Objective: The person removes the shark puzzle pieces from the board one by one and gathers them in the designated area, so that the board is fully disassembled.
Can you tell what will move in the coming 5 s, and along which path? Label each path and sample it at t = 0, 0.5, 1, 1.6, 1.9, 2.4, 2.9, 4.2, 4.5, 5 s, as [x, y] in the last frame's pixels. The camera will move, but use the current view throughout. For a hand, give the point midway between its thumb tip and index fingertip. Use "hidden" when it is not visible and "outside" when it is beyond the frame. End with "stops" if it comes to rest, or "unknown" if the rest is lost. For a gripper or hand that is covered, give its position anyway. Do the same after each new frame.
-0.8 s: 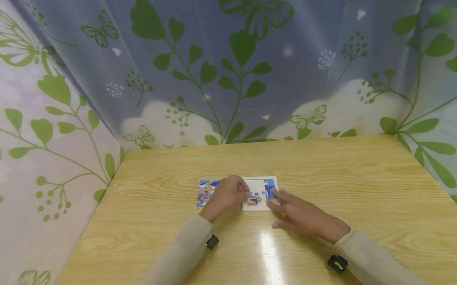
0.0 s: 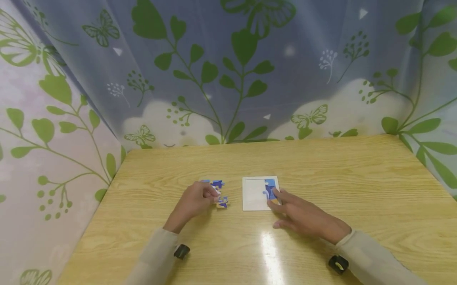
light blue corner puzzle piece: [270, 183] [270, 183] [270, 183] [270, 183] [270, 183] [270, 183] [270, 183] [260, 182] [250, 182] [235, 184]
left hand: [217, 196] [212, 200] [212, 201] [222, 195] [239, 191] [258, 186] [266, 185] [256, 182] [246, 183] [233, 185]

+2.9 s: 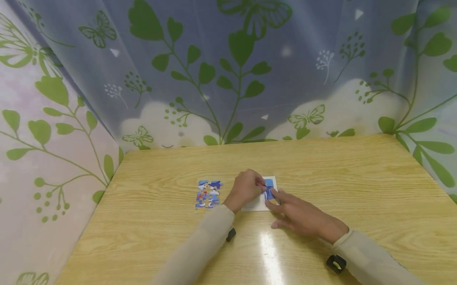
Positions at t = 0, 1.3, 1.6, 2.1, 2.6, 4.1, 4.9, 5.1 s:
light blue corner puzzle piece: [268, 183] [259, 182] [248, 183] [233, 185] [228, 185] stops
left hand: [264, 185] [254, 182] [244, 183] [231, 185] [225, 185] [257, 190] stops

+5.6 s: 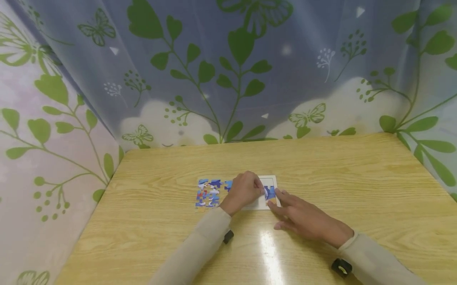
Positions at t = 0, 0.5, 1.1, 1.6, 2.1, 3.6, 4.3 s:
dark blue and white puzzle piece: [269, 192] [263, 190] [239, 192] [228, 195] stops
left hand: [261, 189] [253, 189] [233, 190] [223, 193] [223, 193] [265, 196] [265, 195]

